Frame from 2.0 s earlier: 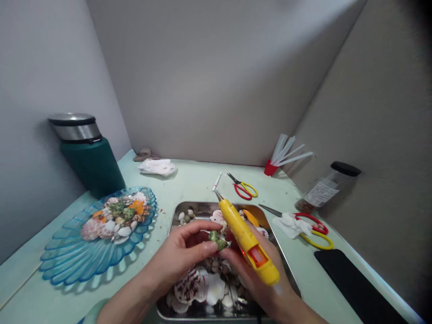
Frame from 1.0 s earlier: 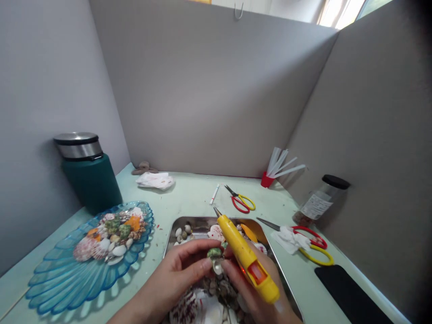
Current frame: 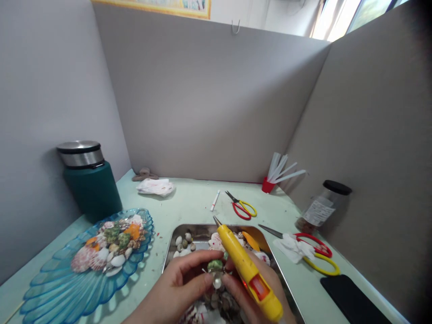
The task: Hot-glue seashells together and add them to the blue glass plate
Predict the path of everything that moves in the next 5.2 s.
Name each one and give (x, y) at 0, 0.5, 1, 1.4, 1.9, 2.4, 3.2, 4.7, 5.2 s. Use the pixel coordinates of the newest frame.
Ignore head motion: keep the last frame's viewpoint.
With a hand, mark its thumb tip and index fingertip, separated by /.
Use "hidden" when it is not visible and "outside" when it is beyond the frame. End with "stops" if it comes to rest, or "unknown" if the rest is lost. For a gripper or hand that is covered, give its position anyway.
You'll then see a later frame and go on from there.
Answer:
green spiral seashell: (216, 269) (215, 270) (214, 268) (214, 271) (215, 268) (211, 261) (215, 266) (215, 271) (215, 270)
left hand: (217, 277)/(224, 256) (218, 273)/(224, 259) (216, 270)/(223, 256) (217, 272)/(223, 259) (211, 268)/(222, 253) (215, 270)/(218, 247) (216, 279)/(219, 256) (219, 285)/(222, 261) (220, 284)/(222, 259)

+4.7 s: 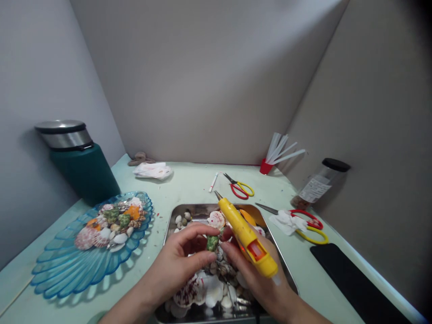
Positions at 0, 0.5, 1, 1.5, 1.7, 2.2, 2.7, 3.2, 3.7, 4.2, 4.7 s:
left hand: (217, 255)/(219, 235) (218, 254)/(220, 233) (218, 254)/(222, 234) (216, 256)/(220, 232) (217, 255)/(220, 232) (217, 254)/(220, 229) (216, 251)/(221, 227) (215, 253)/(220, 229) (219, 258)/(221, 231) (215, 249)/(220, 226) (213, 242)/(221, 226)

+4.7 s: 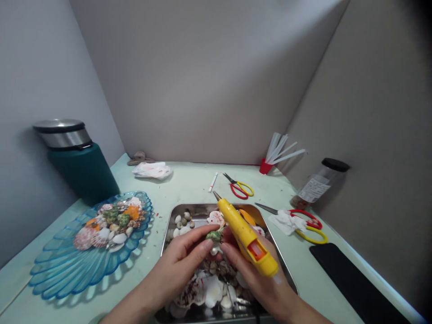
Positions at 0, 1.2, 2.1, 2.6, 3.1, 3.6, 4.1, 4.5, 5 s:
yellow hot glue gun: (246, 237) (242, 241) (242, 242) (242, 242) (247, 231) (252, 221) (247, 227) stops
green spiral seashell: (215, 238) (212, 240) (213, 242) (212, 242) (206, 239) (200, 235) (193, 224) (145, 245) (82, 236)
left hand: (213, 242)/(221, 227) (216, 247)/(218, 229) (216, 250)/(221, 231) (218, 252)/(221, 236) (216, 244)/(214, 235) (209, 239)/(210, 226) (193, 227)/(199, 217) (147, 252)/(146, 235) (86, 245)/(85, 225)

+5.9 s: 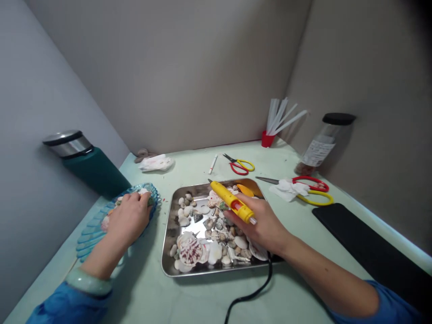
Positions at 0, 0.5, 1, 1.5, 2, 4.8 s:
left hand: (152, 204)/(149, 197) (148, 219)/(143, 224) (141, 213)/(135, 218) (120, 229)/(121, 231) (135, 219)/(136, 219) (108, 232)/(115, 228)

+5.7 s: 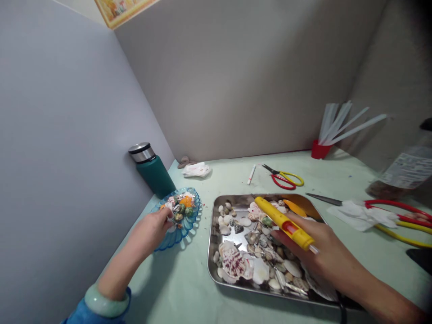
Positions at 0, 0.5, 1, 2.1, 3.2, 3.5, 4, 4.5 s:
right hand: (276, 232)/(276, 228) (279, 230)/(275, 226) (279, 231)/(276, 227) (287, 237)/(283, 234) (286, 235)/(285, 235) (283, 235)/(282, 234) (284, 235)/(280, 232) (288, 238)/(279, 231)

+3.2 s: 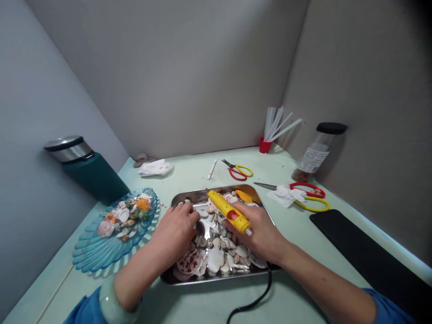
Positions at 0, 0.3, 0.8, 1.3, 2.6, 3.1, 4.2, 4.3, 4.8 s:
left hand: (198, 225)/(199, 222) (207, 240)/(203, 246) (194, 225)/(199, 221) (190, 238)/(192, 244) unknown

